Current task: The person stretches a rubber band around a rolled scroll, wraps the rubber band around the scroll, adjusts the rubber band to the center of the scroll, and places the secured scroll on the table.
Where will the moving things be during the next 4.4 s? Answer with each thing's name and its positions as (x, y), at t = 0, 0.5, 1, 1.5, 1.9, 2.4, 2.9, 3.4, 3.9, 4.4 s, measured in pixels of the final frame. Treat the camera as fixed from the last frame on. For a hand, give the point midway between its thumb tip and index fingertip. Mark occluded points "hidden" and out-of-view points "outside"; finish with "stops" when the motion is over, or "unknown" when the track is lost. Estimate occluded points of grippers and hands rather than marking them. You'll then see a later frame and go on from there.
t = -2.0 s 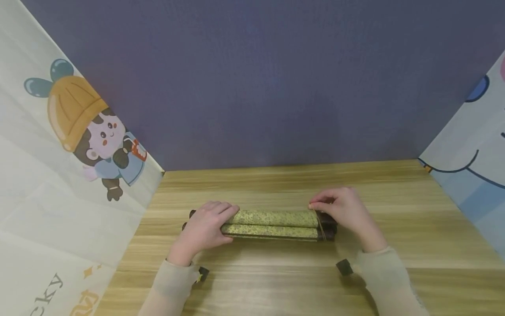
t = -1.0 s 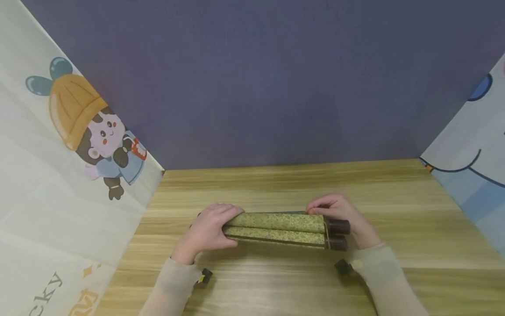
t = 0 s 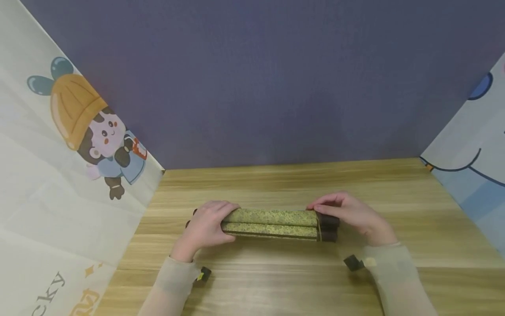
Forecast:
yellow-green patterned scroll: (267, 223) (261, 211) (259, 209) (258, 209) (259, 210) (259, 209) (256, 201) (254, 199) (256, 202) (258, 205)
thin tan rubber band: (319, 226) (309, 205) (306, 203) (304, 202) (305, 202) (301, 199) (299, 190) (297, 187) (299, 191) (301, 195)
left hand: (239, 224) (238, 217) (237, 215) (236, 215) (239, 216) (242, 215) (237, 210) (237, 209) (238, 211) (240, 213)
right hand: (315, 210) (314, 198) (309, 205) (309, 205) (310, 203) (305, 201) (302, 202) (294, 207) (295, 207) (303, 208)

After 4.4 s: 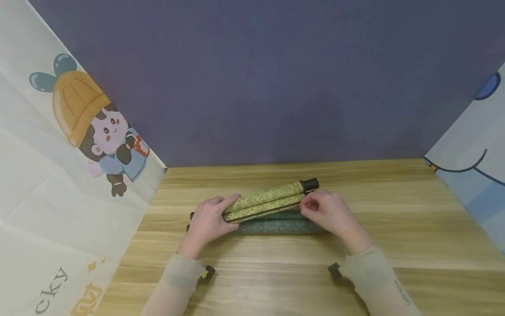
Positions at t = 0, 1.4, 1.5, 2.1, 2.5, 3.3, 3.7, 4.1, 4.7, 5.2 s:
yellow-green patterned scroll: (260, 204) (264, 209) (264, 209) (268, 211) (268, 212) (268, 214) (269, 215) (270, 216) (279, 202) (284, 182)
thin tan rubber band: (303, 195) (309, 202) (309, 202) (307, 206) (307, 207) (309, 210) hidden hidden hidden (313, 173)
left hand: (241, 212) (244, 215) (245, 215) (248, 218) (248, 218) (250, 220) (252, 221) (253, 221) (263, 207) (269, 191)
right hand: (305, 208) (310, 200) (309, 201) (307, 208) (309, 209) (309, 212) (300, 215) (292, 218) (302, 200) (319, 173)

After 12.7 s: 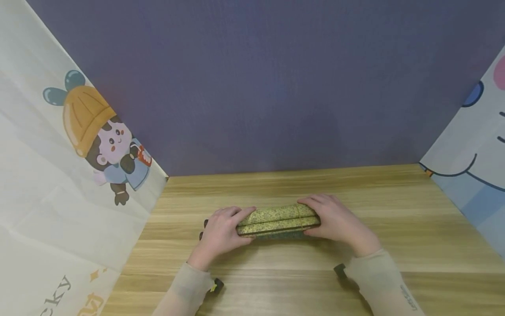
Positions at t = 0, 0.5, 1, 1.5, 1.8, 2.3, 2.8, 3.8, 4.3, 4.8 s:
yellow-green patterned scroll: (273, 219) (274, 226) (277, 230) (276, 227) (274, 225) (274, 224) (276, 225) (280, 227) (277, 232) (282, 235)
left hand: (257, 226) (258, 231) (262, 233) (261, 232) (259, 231) (259, 230) (261, 230) (264, 233) (262, 236) (265, 239)
right hand: (304, 219) (291, 228) (285, 233) (296, 228) (301, 225) (303, 224) (301, 225) (299, 229) (294, 234) (280, 240)

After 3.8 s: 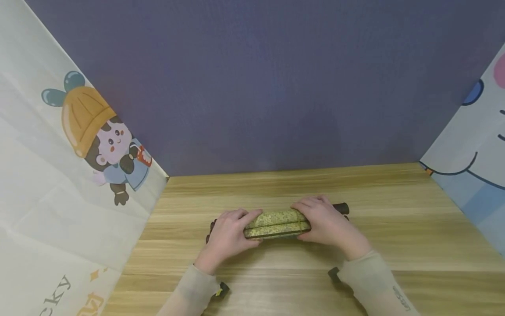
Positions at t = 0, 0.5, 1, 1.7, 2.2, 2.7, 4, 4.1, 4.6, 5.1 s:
thin tan rubber band: (300, 221) hidden hidden (291, 227) (290, 226) (290, 226) hidden hidden hidden hidden
right hand: (298, 224) (293, 230) (279, 236) (294, 230) (296, 228) (296, 229) (278, 237) (279, 237) (281, 233) (284, 231)

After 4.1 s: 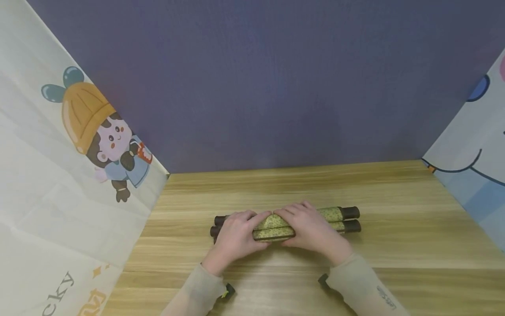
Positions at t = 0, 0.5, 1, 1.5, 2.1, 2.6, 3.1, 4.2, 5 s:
left hand: (272, 230) (270, 228) (266, 227) (264, 225) stops
right hand: (282, 230) (284, 227) (287, 225) (289, 223) (304, 217) (300, 218) (288, 224) (295, 221) (297, 220)

